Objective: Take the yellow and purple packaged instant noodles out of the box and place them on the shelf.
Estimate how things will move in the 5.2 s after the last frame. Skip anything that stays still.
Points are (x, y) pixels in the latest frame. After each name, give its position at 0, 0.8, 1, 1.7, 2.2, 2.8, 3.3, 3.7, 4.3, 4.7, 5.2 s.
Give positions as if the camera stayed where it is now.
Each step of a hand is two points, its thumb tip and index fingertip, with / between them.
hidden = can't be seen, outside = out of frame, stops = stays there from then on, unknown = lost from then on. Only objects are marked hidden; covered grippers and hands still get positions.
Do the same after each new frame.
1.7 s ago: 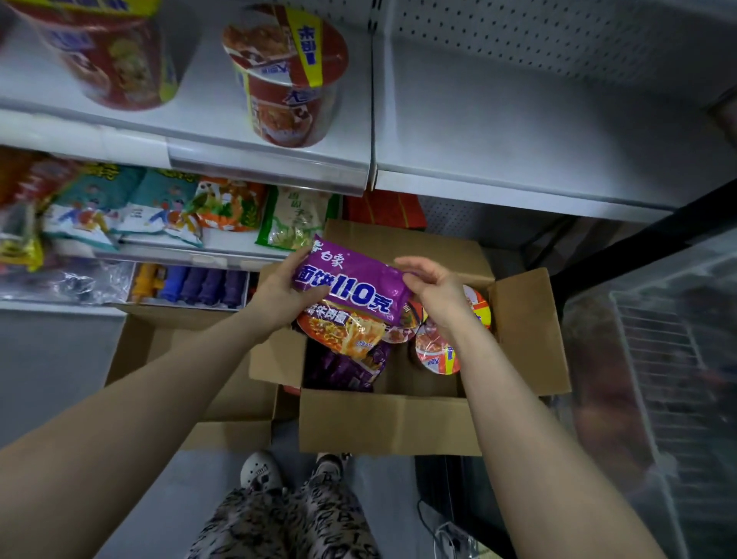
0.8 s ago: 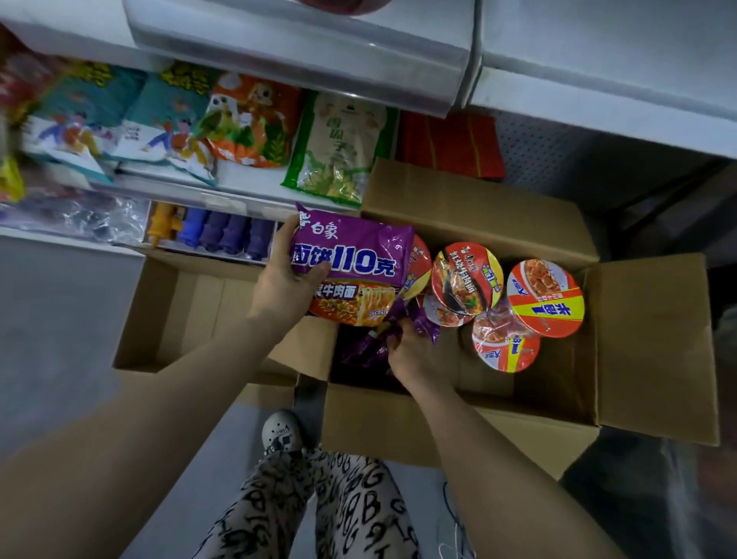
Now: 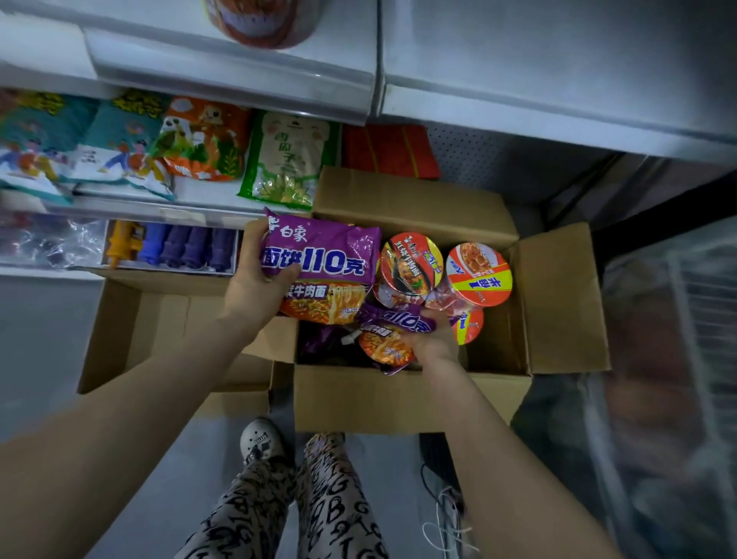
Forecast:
purple and yellow noodle packet: (321, 269) (319, 223) (284, 161) hidden hidden hidden hidden hidden hidden hidden hidden
purple and yellow noodle packet: (394, 334) (537, 287) (639, 244) hidden hidden hidden hidden hidden hidden hidden hidden
left hand: (297, 264)/(270, 222) (285, 191)/(239, 101) (249, 122)/outside unknown
right hand: (397, 333)/(418, 314) (511, 274)/(548, 211) (559, 235)/(643, 124) unknown

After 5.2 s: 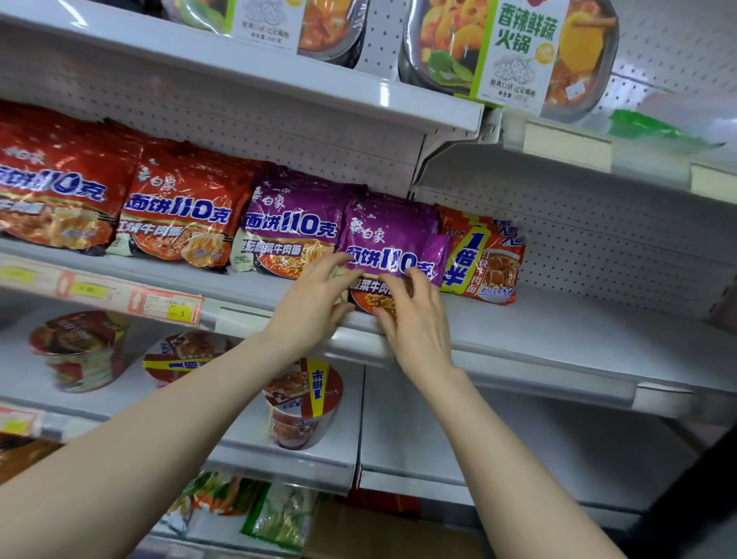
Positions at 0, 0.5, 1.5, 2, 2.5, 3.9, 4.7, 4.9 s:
left hand: (348, 307)/(358, 269) (329, 386)/(340, 354) outside outside outside outside outside outside/(286, 556)
right hand: (378, 309)/(387, 275) (366, 390)/(374, 356) outside outside outside outside outside outside

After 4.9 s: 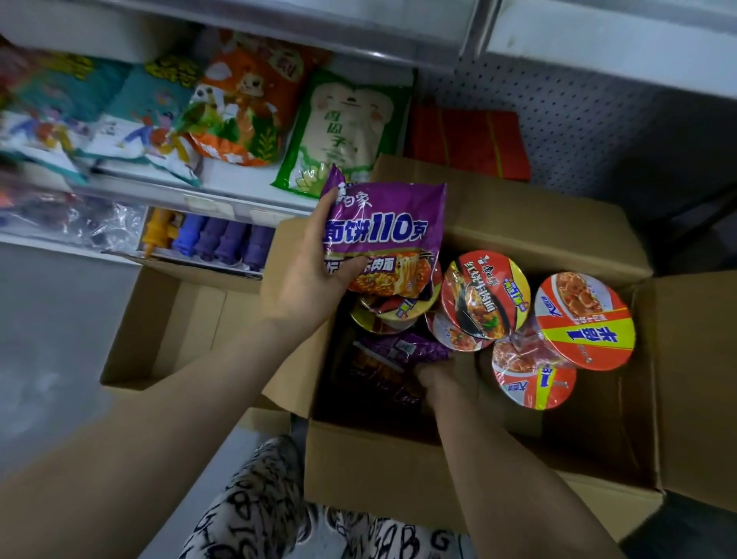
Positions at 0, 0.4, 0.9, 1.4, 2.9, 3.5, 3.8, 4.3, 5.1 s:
purple and yellow noodle packet: (382, 236) (383, 238) (385, 248) (369, 212) (457, 253) hidden hidden hidden hidden
purple and yellow noodle packet: (394, 363) (398, 363) (426, 370) (505, 360) (607, 276) hidden hidden hidden hidden
left hand: (362, 261)/(331, 197) (363, 261)/(331, 195) (366, 276)/(324, 197) (346, 244)/(279, 133) (425, 269)/(375, 169) unknown
right hand: (411, 367)/(421, 365) (413, 365)/(416, 364) (460, 371)/(472, 343) (577, 352)/(548, 340) (599, 289)/(630, 222) unknown

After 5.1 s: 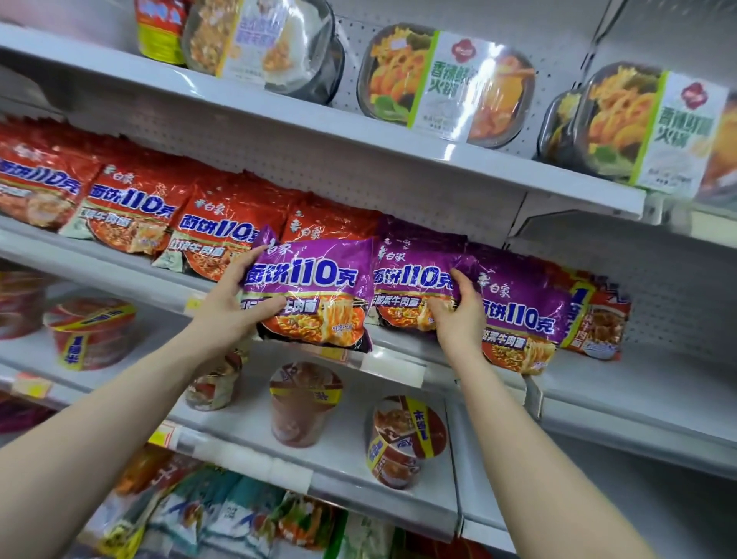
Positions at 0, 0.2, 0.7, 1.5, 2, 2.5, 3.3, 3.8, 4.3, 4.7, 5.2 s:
purple and yellow noodle packet: (311, 288) (316, 276) (365, 277) (422, 291) (418, 289) stops
purple and yellow noodle packet: (415, 285) (418, 286) (369, 277) stops
left hand: (285, 300)/(268, 246) (297, 286)/(277, 235) (341, 282)/(332, 232) (399, 318)/(413, 268) (392, 319)/(410, 280) (381, 318)/(401, 282) (394, 360)/(414, 335) (465, 496)/(482, 471) outside outside outside
right hand: (433, 295)/(455, 267) (433, 301)/(453, 280) (450, 281)/(456, 262) (440, 331)/(440, 292) (423, 320)/(425, 286) (424, 323)/(425, 292) (434, 366)/(438, 330) (523, 495)/(526, 456) outside outside outside

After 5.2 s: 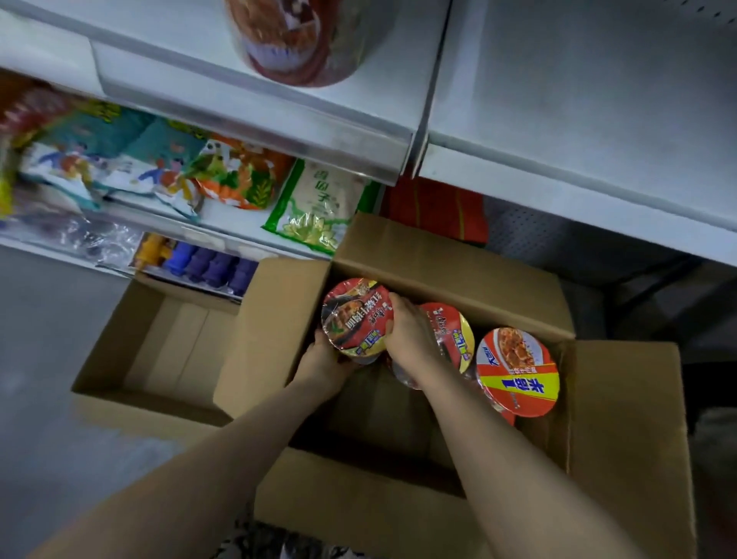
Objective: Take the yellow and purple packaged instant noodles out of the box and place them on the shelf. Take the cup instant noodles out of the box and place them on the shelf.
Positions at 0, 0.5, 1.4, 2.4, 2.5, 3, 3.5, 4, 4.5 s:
red noodle cup with red and black lid: (358, 318) (379, 315) (185, 245) hidden hidden outside outside outside outside
left hand: (361, 363)/(326, 330) (366, 355)/(342, 307) (60, 298)/(55, 147) unknown
right hand: (388, 322)/(391, 289) (410, 316)/(413, 295) (230, 286)/(293, 184) unknown

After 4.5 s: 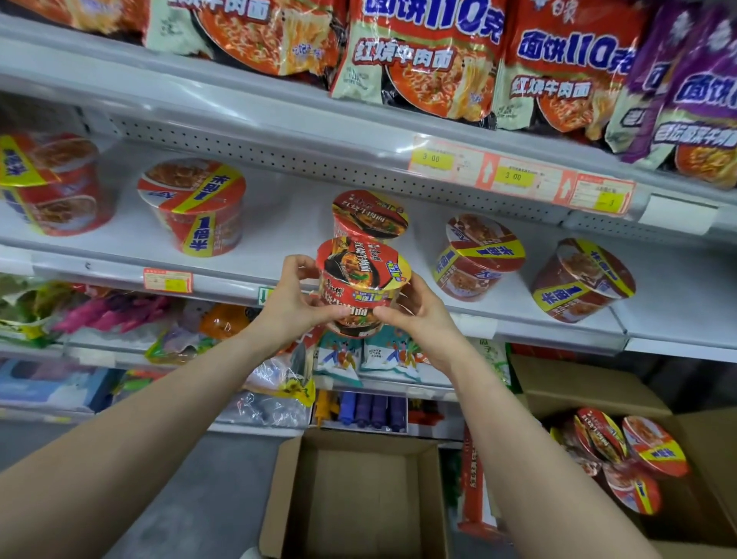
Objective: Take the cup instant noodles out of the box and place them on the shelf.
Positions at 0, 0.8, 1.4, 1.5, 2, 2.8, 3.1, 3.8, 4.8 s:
red noodle cup with red and black lid: (360, 286) (355, 254) (356, 248) (358, 247) (360, 226) (361, 229) (361, 233) (386, 242) hidden
red noodle cup with red and black lid: (370, 221) (367, 199) (367, 193) (367, 192) (368, 183) (368, 183) (368, 183) (368, 183) hidden
left hand: (349, 311)/(319, 268) (354, 282)/(324, 234) (339, 291)/(330, 261) (342, 290)/(331, 260) (347, 272)/(339, 242) (350, 269)/(336, 245) (346, 274)/(334, 249) (440, 302)/(425, 273) (646, 449)/(624, 399)
right hand: (372, 312)/(388, 272) (372, 281)/(387, 249) (369, 294)/(383, 272) (371, 293)/(385, 271) (375, 265)/(386, 250) (380, 276)/(385, 260) (379, 281)/(385, 263) (478, 313)/(478, 280) (675, 461)/(691, 439)

